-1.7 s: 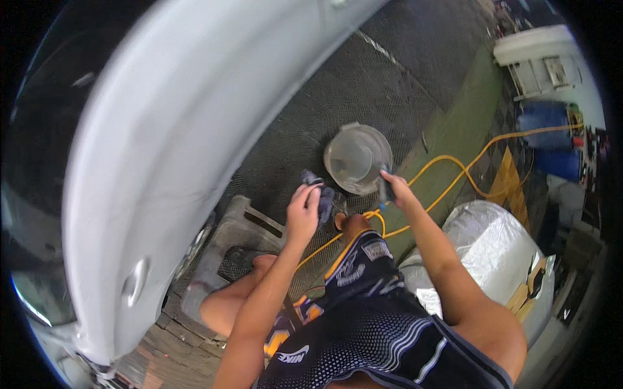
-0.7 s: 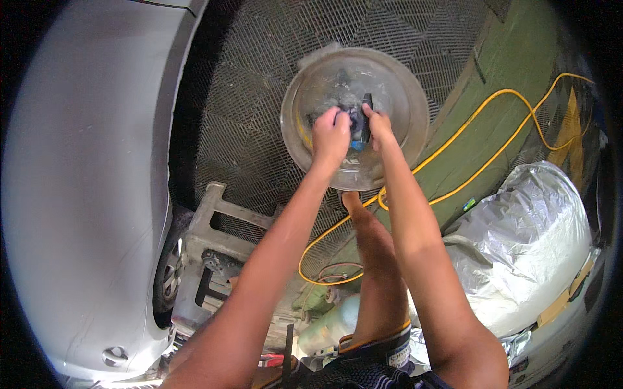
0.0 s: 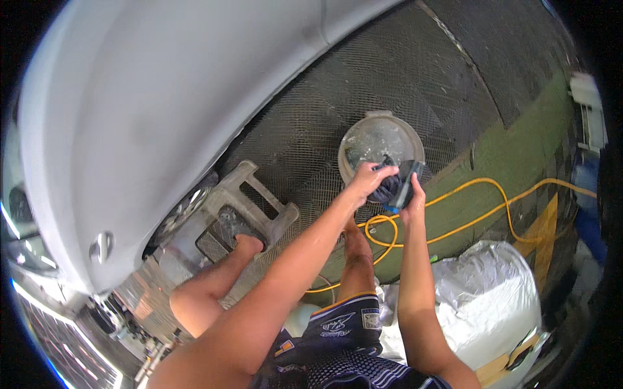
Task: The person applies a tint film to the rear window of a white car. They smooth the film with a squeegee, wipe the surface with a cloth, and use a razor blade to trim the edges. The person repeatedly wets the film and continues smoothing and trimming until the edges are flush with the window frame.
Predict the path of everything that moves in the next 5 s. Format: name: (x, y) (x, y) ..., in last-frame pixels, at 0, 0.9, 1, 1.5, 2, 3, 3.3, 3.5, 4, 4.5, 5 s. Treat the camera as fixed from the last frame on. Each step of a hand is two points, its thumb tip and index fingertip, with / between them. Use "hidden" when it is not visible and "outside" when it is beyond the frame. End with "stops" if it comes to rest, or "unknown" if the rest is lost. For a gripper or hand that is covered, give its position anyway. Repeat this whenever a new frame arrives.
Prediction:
dark navy cloth: (386, 183) (271, 227) (210, 247) hidden hidden (20, 239) (22, 242) (20, 241) (20, 241) stops
blue rubber squeegee block: (397, 201) (333, 203) (243, 231) hidden hidden hidden hidden hidden hidden hidden hidden
dark sandpaper sheet with olive backing: (406, 185) (321, 180) (213, 190) hidden hidden hidden hidden hidden hidden hidden hidden
left hand: (396, 170)/(395, 171) (259, 214)/(273, 195) (194, 244)/(210, 215) unknown
right hand: (414, 172)/(400, 168) (303, 173)/(308, 155) (196, 196)/(206, 161) unknown

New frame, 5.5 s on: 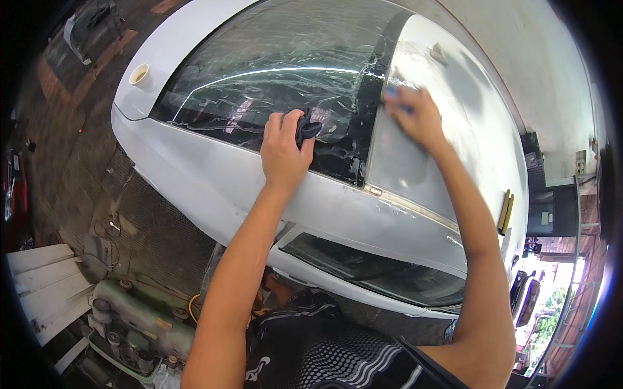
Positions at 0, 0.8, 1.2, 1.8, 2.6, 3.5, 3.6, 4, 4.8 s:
dark navy cloth: (308, 126) (305, 122) (305, 122) (312, 125) (304, 121) (298, 116) (298, 118) (301, 117) (302, 122)
blue rubber squeegee block: (397, 97) (387, 166) (385, 159) (408, 83) (430, 106) (398, 172) (382, 154) (430, 99) (411, 81)
dark sandpaper sheet with olive backing: (388, 98) (378, 176) (377, 168) (395, 77) (415, 100) (388, 182) (370, 165) (415, 94) (398, 76)
right hand: (389, 109)/(390, 99) (377, 187)/(373, 172) (379, 173)/(376, 160) (392, 85)/(394, 75) (418, 107)/(419, 97) (389, 193)/(388, 177) (372, 175)/(369, 159) (419, 101)/(421, 92) (397, 86)/(397, 77)

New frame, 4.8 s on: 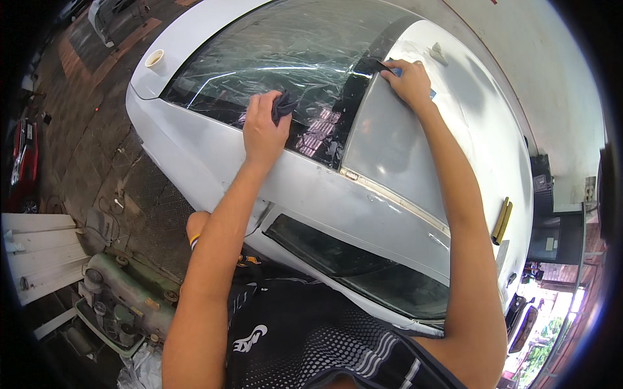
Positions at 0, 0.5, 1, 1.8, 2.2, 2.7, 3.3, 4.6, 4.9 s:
dark navy cloth: (282, 106) (280, 106) (279, 101) (280, 106) (274, 100) (272, 101) (275, 101) (269, 102) (266, 98)
blue rubber squeegee block: (397, 72) (372, 101) (363, 109) (376, 165) (388, 157) (392, 163) (371, 149) (427, 88) (468, 153)
dark sandpaper sheet with olive backing: (385, 67) (362, 105) (354, 115) (370, 179) (378, 169) (383, 173) (361, 160) (416, 83) (457, 144)
left hand: (286, 111)/(278, 93) (282, 109)/(273, 91) (286, 109)/(275, 91) (285, 110)/(275, 94) (282, 105)/(271, 89) (281, 105)/(271, 90) (282, 105)/(272, 90) (278, 103)/(266, 91) (280, 97)/(265, 85)
right hand: (382, 77)/(383, 68) (367, 106)/(365, 94) (364, 123)/(360, 109) (373, 183)/(367, 169) (382, 180)/(375, 163) (383, 185)/(376, 169) (362, 173)/(356, 159) (416, 91)/(420, 81) (456, 151)/(462, 140)

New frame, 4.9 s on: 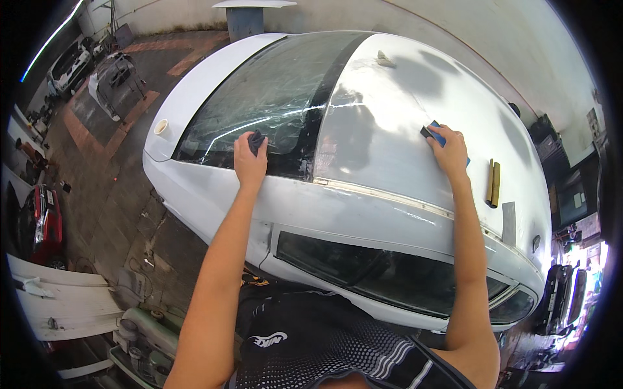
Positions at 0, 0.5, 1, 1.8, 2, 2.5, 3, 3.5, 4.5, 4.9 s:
dark navy cloth: (256, 142) (439, 149) (418, 151) stops
blue rubber squeegee block: (440, 137) (452, 152) (479, 134) (346, 69) (344, 86) (341, 181) (311, 120) (346, 143) (263, 175) (350, 85)
dark sandpaper sheet with olive backing: (427, 133) (469, 125) (497, 119) (455, 124) (450, 126) (458, 127) (464, 131) (464, 134) (470, 133) (445, 125)
left hand: (266, 139)/(253, 132) (445, 134)/(432, 114) (471, 156)/(469, 123) (339, 77)/(339, 67) (332, 92)/(338, 82) (322, 186)/(335, 172) (304, 130)/(308, 115) (329, 143)/(340, 132) (269, 174)/(263, 162) (338, 92)/(344, 83)
right hand: (429, 140)/(431, 127) (482, 120)/(479, 114) (491, 122)/(489, 110) (474, 118)/(474, 110) (465, 118)/(466, 108) (471, 118)/(473, 113) (474, 122)/(476, 119) (474, 125)/(476, 122) (481, 126)/(484, 124) (459, 115)/(459, 108)

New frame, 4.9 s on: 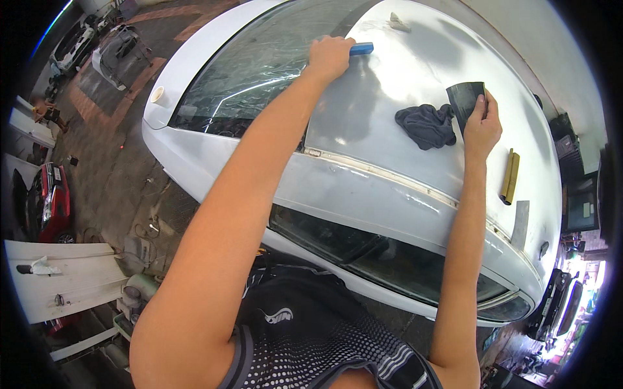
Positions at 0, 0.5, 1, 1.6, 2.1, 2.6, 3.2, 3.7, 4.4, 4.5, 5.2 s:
dark navy cloth: (426, 125) (426, 125) (426, 125) (426, 125) (426, 125) (426, 125) (426, 125) (426, 125) (426, 125) (418, 115) (426, 88)
blue rubber squeegee block: (359, 49) (350, 146) (246, 161) (268, 177) (281, 190) (312, 193) (310, 221) (322, 192) (328, 110) (346, 108) (361, 85)
dark sandpaper sheet with olive backing: (465, 104) (474, 109) (488, 109) (332, 158) (307, 185) (338, 200) (337, 216) (332, 176) (340, 106) (357, 106) (370, 89)
left hand: (345, 56)/(352, 46) (320, 147)/(341, 135) (244, 157)/(244, 145) (257, 171)/(274, 151) (302, 201)/(288, 177) (319, 211)/(296, 174) (295, 208)/(286, 173) (304, 199)/(308, 180) (324, 126)/(335, 99) (341, 122)/(352, 103) (360, 99)/(369, 87)
right hand: (481, 96)/(483, 88) (490, 98)/(492, 92) (505, 107)/(505, 102) (349, 135)/(359, 119) (304, 183)/(305, 174) (333, 193)/(313, 188) (323, 208)/(317, 187) (334, 190)/(326, 176) (387, 122)/(412, 94) (394, 122)/(412, 98) (419, 84)/(425, 89)

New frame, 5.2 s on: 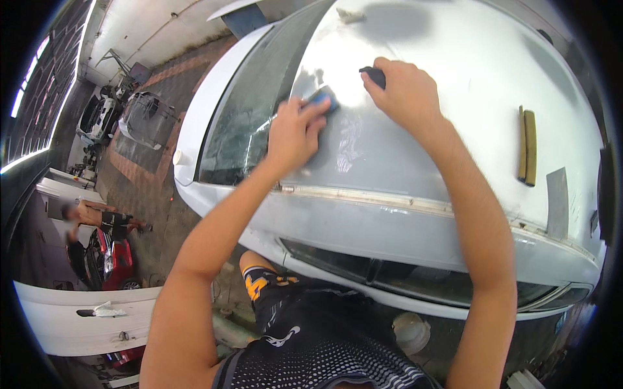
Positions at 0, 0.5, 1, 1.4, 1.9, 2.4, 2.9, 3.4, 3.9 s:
dark navy cloth: (374, 76) (373, 92) (369, 97) (374, 100) (362, 100) (370, 102) (382, 89) (341, 127) (287, 74)
blue rubber squeegee block: (318, 100) (320, 88) (315, 85) (320, 82) (306, 87) (335, 112) (304, 95) (269, 163) (267, 171)
dark sandpaper sheet with olive backing: (330, 100) (335, 93) (325, 87) (330, 86) (318, 89) (343, 105) (295, 80) (255, 160) (257, 168)
left hand: (323, 115)/(328, 99) (323, 107)/(327, 92) (317, 107)/(323, 90) (321, 105)/(326, 90) (318, 114)/(323, 100) (333, 119)/(343, 102) (282, 76)/(280, 72) (241, 162)/(243, 157) (242, 166)/(238, 164)
right hand: (368, 74)/(382, 75) (372, 93)/(382, 86) (371, 102)/(381, 90) (373, 103)/(382, 90) (372, 104)/(381, 89) (377, 105)/(388, 93) (381, 85)/(392, 75) (366, 111)/(368, 87) (316, 72)/(312, 58)

